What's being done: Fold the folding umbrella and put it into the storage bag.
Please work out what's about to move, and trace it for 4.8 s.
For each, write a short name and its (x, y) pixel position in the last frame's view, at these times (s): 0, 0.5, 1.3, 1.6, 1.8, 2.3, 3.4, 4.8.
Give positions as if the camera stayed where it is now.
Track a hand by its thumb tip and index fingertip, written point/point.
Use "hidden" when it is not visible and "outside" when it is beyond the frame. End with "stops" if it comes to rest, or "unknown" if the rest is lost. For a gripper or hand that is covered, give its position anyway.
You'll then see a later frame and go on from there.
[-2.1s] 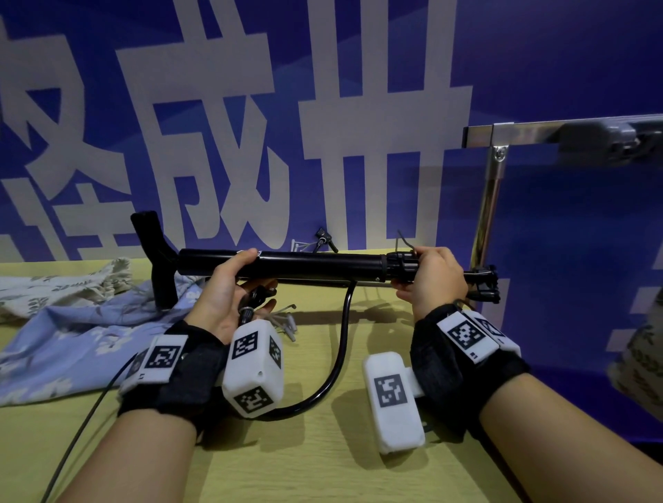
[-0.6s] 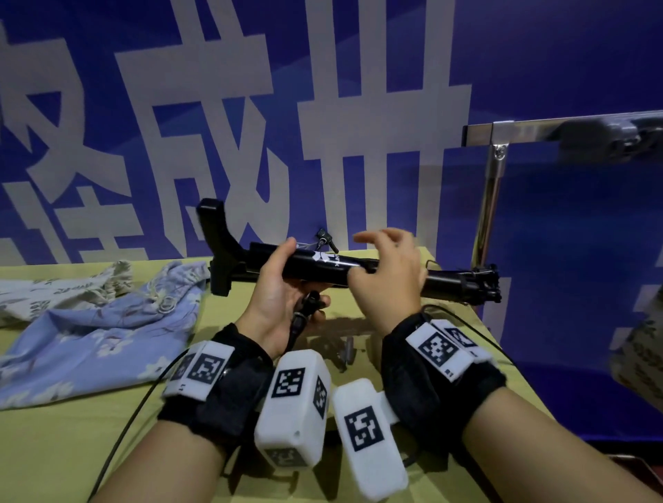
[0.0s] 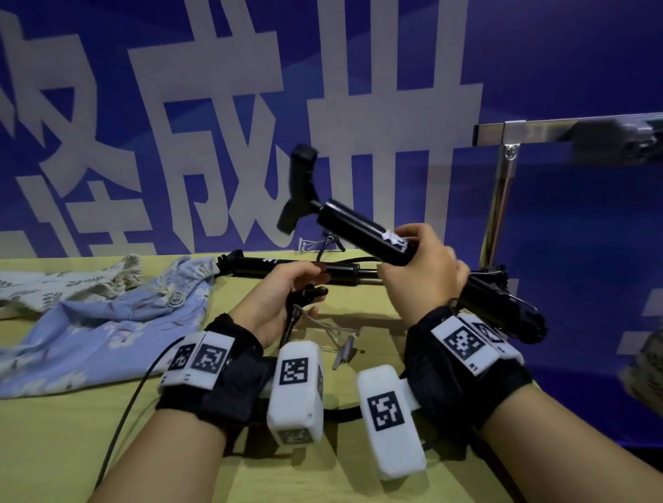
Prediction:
black bicycle pump with hose: (406, 254) (426, 248) (408, 260) (412, 272) (398, 298) (398, 318) (408, 299) (388, 325)
left hand: (320, 269)/(329, 271) (306, 311)/(326, 283) (280, 272)/(298, 281) (338, 283)/(353, 285) (301, 229)/(322, 225) (213, 238)/(221, 231) (252, 225)/(250, 229) (253, 266)/(254, 269)
right hand: (391, 257)/(393, 227) (413, 257)/(413, 227) (391, 266)/(388, 240) (401, 279)/(380, 247) (392, 304)/(362, 276) (352, 305)/(337, 307) (374, 295)/(354, 268) (374, 344)/(328, 314)

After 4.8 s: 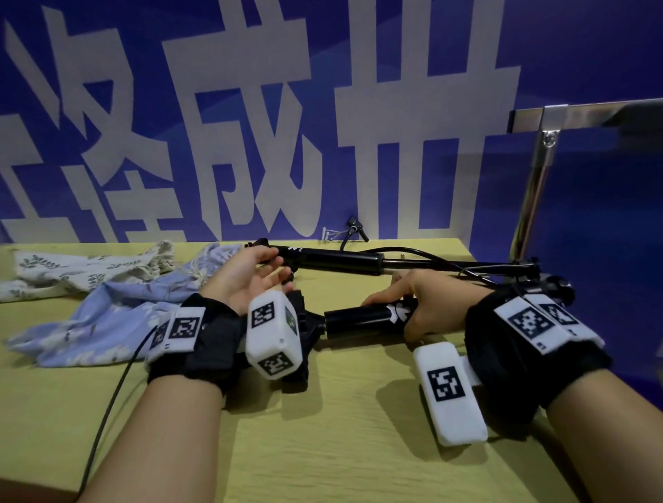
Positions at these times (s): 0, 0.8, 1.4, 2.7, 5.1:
black bicycle pump with hose: (414, 314) (419, 329) (420, 328) (422, 328) (429, 328)
left hand: (281, 253)/(282, 256) (315, 291)/(316, 295) (296, 291)/(305, 288) (284, 318)/(281, 316) (295, 260)/(312, 273)
right hand: (400, 332)/(354, 301) (353, 310)/(325, 315) (349, 312)/(334, 302) (341, 310)/(341, 313) (417, 213)/(420, 219)

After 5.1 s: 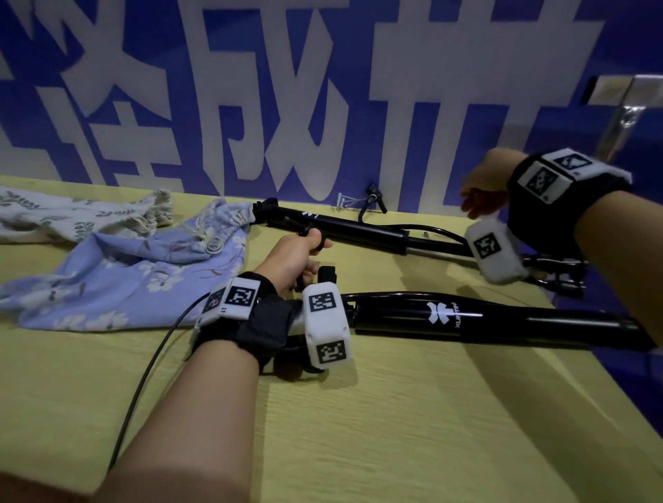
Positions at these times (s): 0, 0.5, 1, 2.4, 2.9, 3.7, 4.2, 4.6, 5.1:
left hand: (317, 228)/(334, 245) (334, 236)/(337, 203) (345, 220)/(359, 223) (362, 240)/(372, 257) (361, 238)/(374, 261) (363, 257)/(372, 272) (358, 263)/(365, 277) (363, 264)/(366, 279) (353, 238)/(359, 249)
right hand: (460, 188)/(465, 196) (395, 252)/(380, 261) (399, 250)/(380, 243) (387, 252)/(398, 251) (393, 247)/(405, 250) (377, 254)/(371, 255) (364, 269)/(369, 274) (367, 271)/(376, 282) (372, 273)/(369, 289)

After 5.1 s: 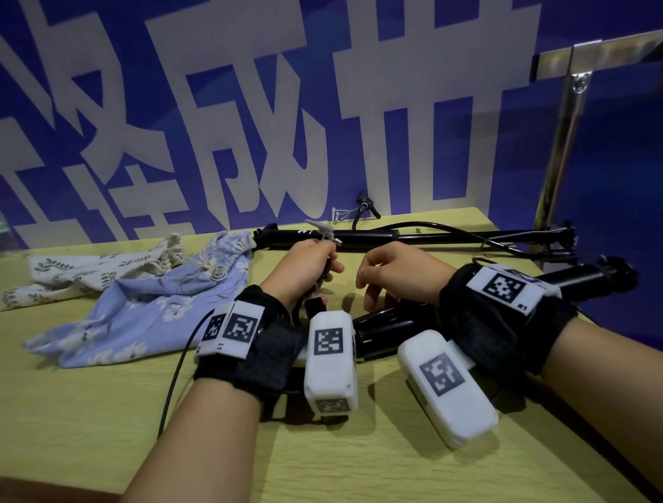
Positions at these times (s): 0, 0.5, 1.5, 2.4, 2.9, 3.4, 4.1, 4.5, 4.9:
black bicycle pump with hose: (445, 313) (451, 312) (457, 310) (482, 304) (481, 306) (483, 306) (493, 310) stops
left hand: (335, 244)/(342, 254) (333, 239)/(350, 244) (325, 236)/(330, 242) (354, 283)/(360, 282) (335, 284)/(339, 273) (339, 293)/(348, 273) (252, 286)/(239, 275) (220, 284)/(213, 296) (248, 266)/(251, 240)
right hand: (357, 273)/(354, 287) (385, 263)/(364, 268) (369, 327)/(351, 305) (360, 319)/(352, 259) (369, 336)/(364, 274) (370, 337)/(362, 265) (374, 323)/(382, 267) stops

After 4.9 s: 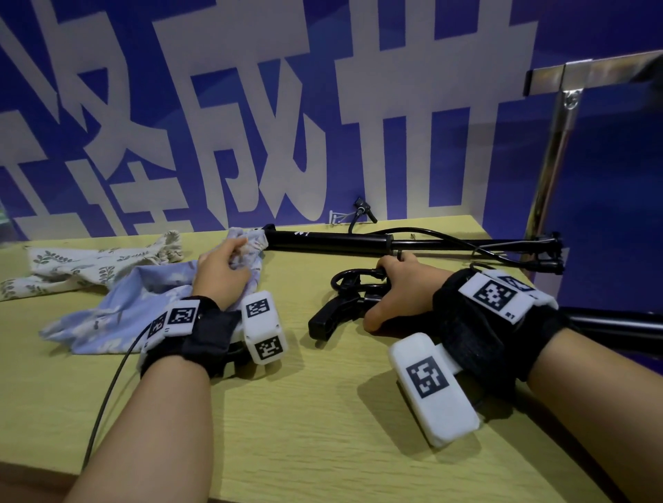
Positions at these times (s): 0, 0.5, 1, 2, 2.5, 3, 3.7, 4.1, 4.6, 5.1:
black bicycle pump with hose: (482, 315) (481, 316) (484, 316) (487, 284) (483, 295) (468, 305) (473, 312) (468, 317) (478, 307) (480, 307)
light blue floral drawstring bag: (155, 298) (234, 270) (230, 288) (264, 296) (280, 297) (287, 302) (257, 300) (261, 302) (285, 267) (331, 273)
left hand: (245, 265)/(248, 239) (289, 208)/(288, 200) (310, 291)/(290, 287) (319, 264)/(322, 279) (318, 231)/(325, 245) (338, 273)/(353, 261) (380, 283)/(371, 277) (368, 280)/(353, 276) (393, 232)/(402, 240) (363, 222)/(396, 222)
right hand: (365, 324)/(378, 270) (364, 325)/(378, 272) (366, 322)/(381, 276) (364, 270)/(383, 218) (353, 304)/(353, 249) (341, 323)/(344, 262) (368, 313)/(375, 261) (350, 319)/(349, 298) (343, 297)/(333, 260) (378, 292)/(359, 293)

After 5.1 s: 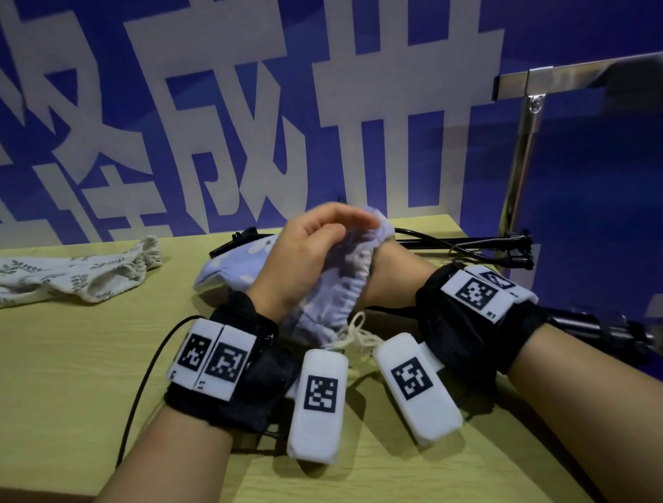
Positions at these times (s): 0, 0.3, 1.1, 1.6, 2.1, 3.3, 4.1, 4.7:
black bicycle pump with hose: (456, 303) (478, 260) (470, 289) (466, 306) (478, 312) (598, 264) outside outside
light blue floral drawstring bag: (300, 275) (337, 228) (322, 279) (315, 286) (324, 291) (437, 310) outside outside
left hand: (341, 223)/(372, 223) (306, 199)/(262, 196) (365, 269)/(375, 270) (361, 282)/(380, 280) (375, 307)/(381, 284) (563, 315)/(548, 289) outside outside
right hand: (358, 292)/(340, 294) (365, 221)/(373, 211) unknown

